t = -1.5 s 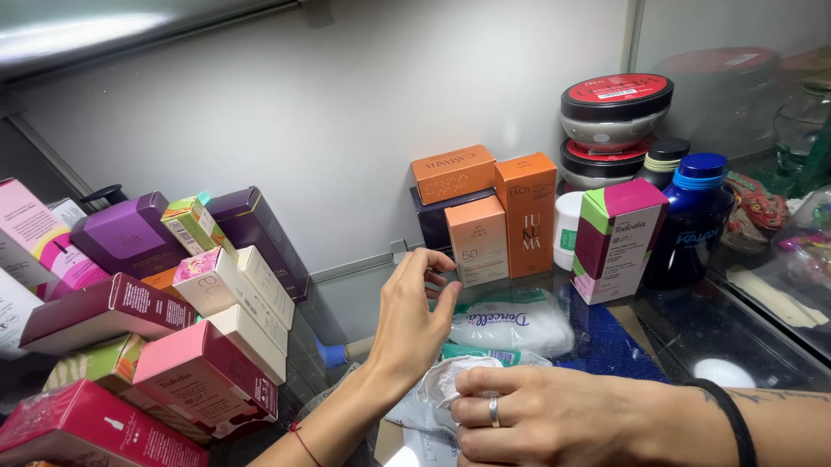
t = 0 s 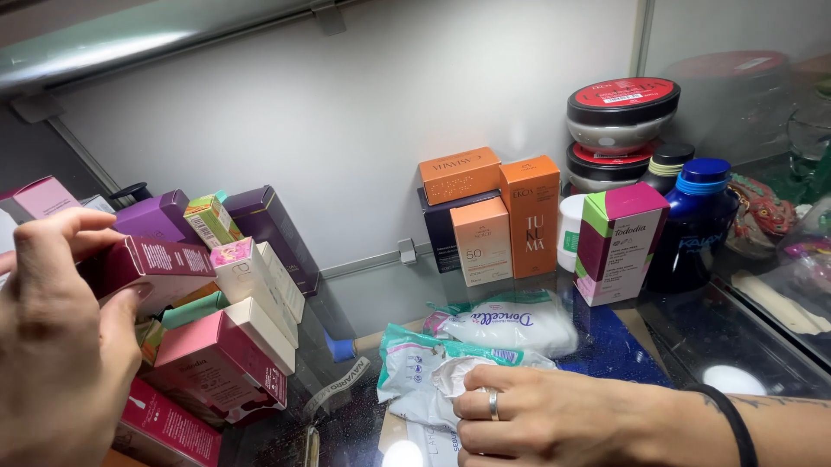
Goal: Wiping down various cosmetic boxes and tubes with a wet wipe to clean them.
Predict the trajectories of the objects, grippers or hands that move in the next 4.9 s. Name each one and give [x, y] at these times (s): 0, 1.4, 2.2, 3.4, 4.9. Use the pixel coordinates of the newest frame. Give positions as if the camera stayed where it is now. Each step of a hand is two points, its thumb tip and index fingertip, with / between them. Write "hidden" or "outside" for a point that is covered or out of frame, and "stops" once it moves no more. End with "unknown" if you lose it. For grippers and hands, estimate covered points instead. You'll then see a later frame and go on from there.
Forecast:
maroon and white square box: [156, 272] [428, 300] [436, 285] [422, 254] [393, 272]
crumpled white wet wipe: [457, 381] [461, 259] [454, 252] [496, 237] [415, 295]
left hand: [124, 303]/[98, 225] [414, 262]/[407, 249] [471, 311]/[446, 252] [420, 266]/[389, 224] [345, 239]/[447, 258]
right hand: [471, 458]/[484, 450] [454, 341]/[441, 298] [480, 308]/[433, 286] [510, 254]/[488, 225] [447, 405]/[414, 338]

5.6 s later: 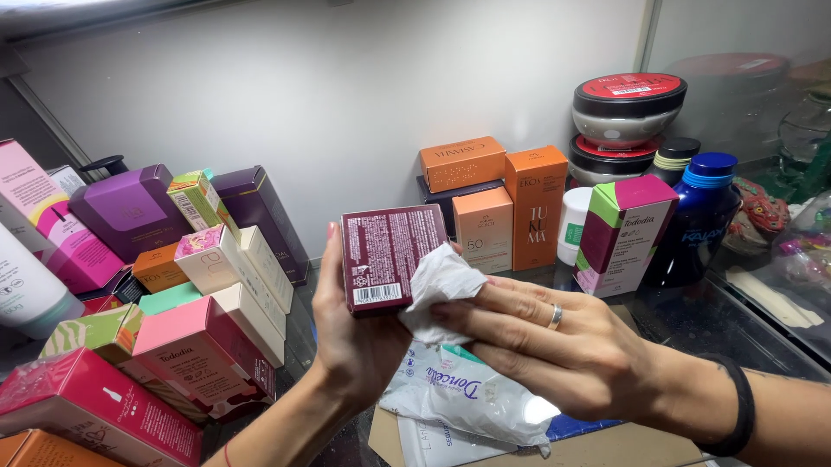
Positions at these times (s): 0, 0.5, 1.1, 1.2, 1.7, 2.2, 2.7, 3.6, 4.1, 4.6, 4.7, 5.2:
maroon and white square box: [395, 258] [442, 264] [470, 282] [472, 281] [496, 262] [509, 257] stops
crumpled white wet wipe: [441, 292] [437, 394] [456, 409] [457, 407] [461, 407] [462, 405] [460, 400] [457, 390] [457, 374] [488, 311] [493, 328] [563, 322]
pink and burgundy Tododia carton: [204, 359] [204, 359] [204, 359] [204, 359] [204, 359] [204, 359] [204, 359] [204, 359] [245, 371] [411, 328] [452, 307] [495, 307]
left hand: [336, 224]/[431, 222] [477, 284]/[402, 206] [496, 322]/[478, 242] [490, 321]/[478, 243] [439, 289]/[481, 275] [459, 293]/[503, 265] [477, 281]/[496, 268] [226, 343]/[172, 303] [244, 401]/[210, 321] [399, 345]/[424, 300] [442, 321]/[483, 287] [533, 336]/[559, 310]
right hand: [486, 355]/[461, 335] [470, 448]/[458, 431] [472, 464]/[443, 440] [478, 462]/[443, 439] [497, 456]/[443, 443] [487, 445]/[443, 441] [488, 445]/[447, 437] [474, 451]/[468, 447] [463, 417]/[461, 416] [479, 352]/[493, 344] [480, 349]/[482, 316] [540, 338]/[540, 297]

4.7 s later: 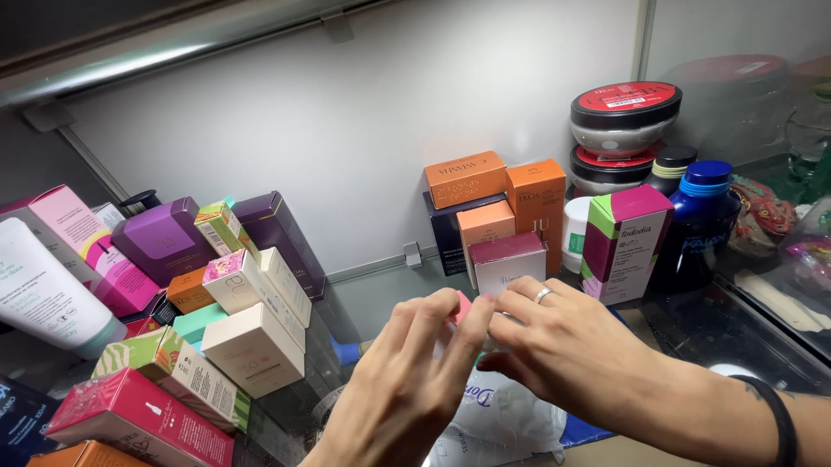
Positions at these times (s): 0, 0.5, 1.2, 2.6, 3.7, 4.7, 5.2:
crumpled white wet wipe: [493, 337] [549, 333] [549, 333] [549, 333] [549, 333] [549, 333] [506, 341]
pink and burgundy Tododia carton: [454, 318] [493, 317] [487, 338] [466, 325] [445, 284] [398, 260] [398, 260]
pink and red hand cream tube: hidden hidden hidden hidden [593, 329] [524, 328] [463, 280]
left hand: [445, 331]/[482, 299] [532, 345]/[554, 319] [520, 369]/[531, 332] [495, 360]/[498, 361] [450, 304]/[438, 265] [528, 368]/[527, 300] [443, 282]/[477, 282]
right hand: [488, 356]/[489, 324] [543, 345]/[541, 306] [535, 361]/[534, 334] [553, 365]/[541, 350] [687, 335]/[705, 330] [574, 309]/[566, 297] [508, 392]/[481, 354]

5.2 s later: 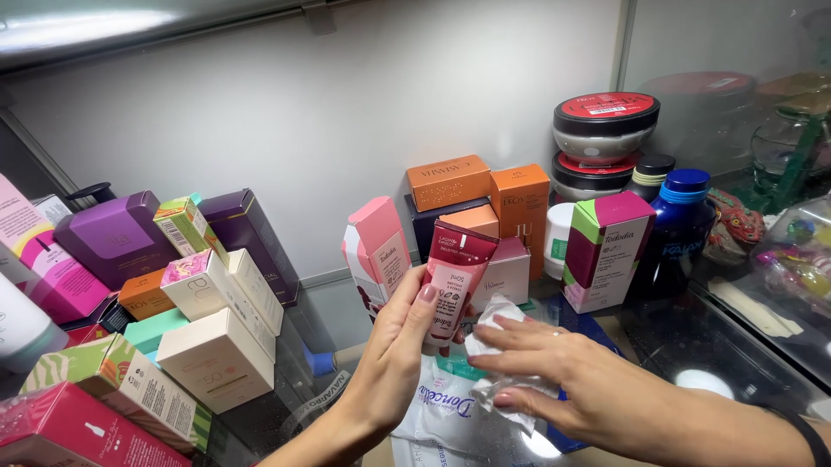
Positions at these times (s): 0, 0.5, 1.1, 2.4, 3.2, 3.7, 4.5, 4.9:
crumpled white wet wipe: [500, 348] [485, 324] [516, 265] [475, 324] [482, 312] [467, 341] [486, 340] [481, 343]
pink and red hand cream tube: [453, 284] [492, 303] [492, 331] [494, 315] [477, 304] [463, 305] [454, 288] [445, 297]
left hand: [433, 285]/[467, 286] [471, 313]/[497, 291] [478, 327]/[500, 290] [463, 303]/[520, 330] [450, 296]/[496, 315] [429, 282]/[487, 296] [438, 288]/[462, 287] [456, 300]/[450, 283]
right hand: [497, 401]/[468, 362] [553, 456]/[486, 368] [565, 330]/[498, 301] [531, 406]/[466, 363] [523, 387]/[468, 356] [515, 419]/[465, 392] [518, 413]/[483, 390] [505, 408]/[488, 397]

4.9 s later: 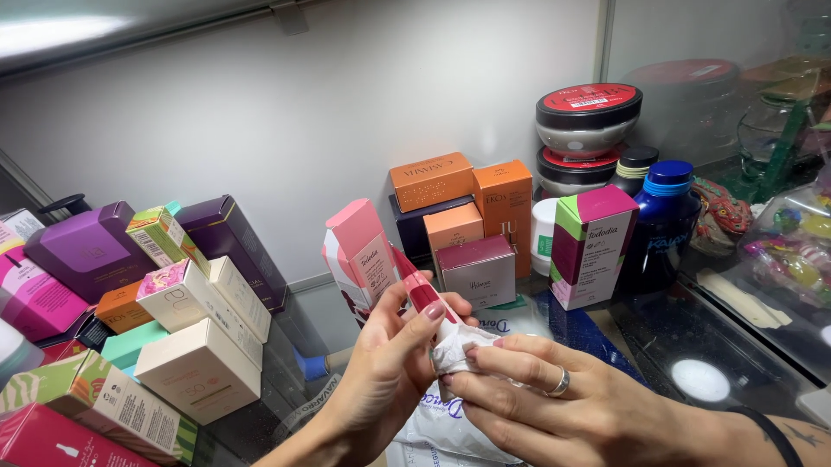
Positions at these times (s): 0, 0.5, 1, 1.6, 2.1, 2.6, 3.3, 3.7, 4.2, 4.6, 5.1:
crumpled white wet wipe: [458, 349] [480, 345] [491, 328] [514, 343] [575, 393] stops
pink and burgundy Tododia carton: [360, 262] [360, 262] [360, 262] [360, 262] [360, 262] [360, 262] [350, 351] [362, 370] [338, 370] [319, 374] [362, 375]
pink and red hand cream tube: [426, 301] [422, 306] [420, 313] [433, 323] [496, 323] [502, 335] [579, 314] [502, 371] [467, 377] [445, 379] [434, 381]
left hand: [436, 304]/[432, 286] [424, 320]/[459, 283] [446, 327]/[472, 296] [458, 334]/[466, 296] [411, 349]/[400, 248] [378, 268]/[286, 202] [377, 355]/[384, 336] [396, 399]/[399, 363] [378, 402]/[390, 382] [395, 413]/[408, 383] [426, 401]/[420, 392]
right hand: [484, 416]/[468, 404] [515, 406]/[490, 392] [538, 386]/[501, 380] [501, 383]/[494, 315] [539, 361]/[537, 289] [527, 369]/[525, 311] [596, 350]/[623, 293] [532, 411]/[532, 334] [524, 388]/[498, 348] [540, 379]/[466, 352] [496, 412]/[445, 383]

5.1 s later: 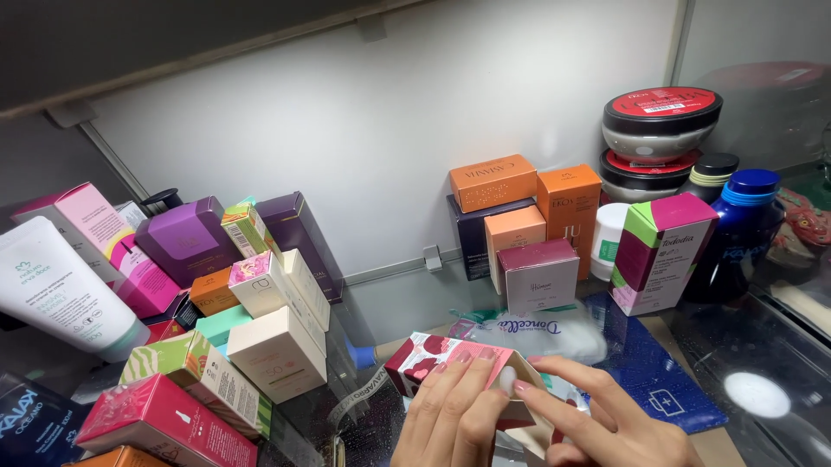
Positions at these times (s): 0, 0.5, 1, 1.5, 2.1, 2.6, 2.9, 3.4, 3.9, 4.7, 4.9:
crumpled white wet wipe: [670, 401] [670, 401] [670, 401] [670, 401] [478, 384] [408, 360] [430, 301] [397, 417] [418, 373] [458, 342] [464, 388]
pink and burgundy Tododia carton: [452, 371] [471, 379] [477, 385] [485, 390] [412, 366] [440, 423] [430, 408] [399, 365] [429, 376] [405, 383] [385, 392]
left hand: [509, 399]/[500, 390] [510, 404]/[519, 376] [527, 420]/[527, 405] [501, 418]/[503, 413] [408, 384]/[359, 334] [399, 406]/[378, 354] [392, 405]/[362, 377] [371, 365]/[402, 347] [391, 392]/[425, 367] [375, 405]/[363, 349] [365, 422]/[326, 368]
right hand: [571, 414]/[520, 383] [574, 423]/[567, 363] [572, 404]/[551, 381] [533, 449]/[536, 359] [571, 425]/[502, 423] [482, 440]/[422, 416] [499, 362]/[431, 343] outside outside/[428, 423] [492, 352]/[445, 319] [482, 394]/[431, 367]

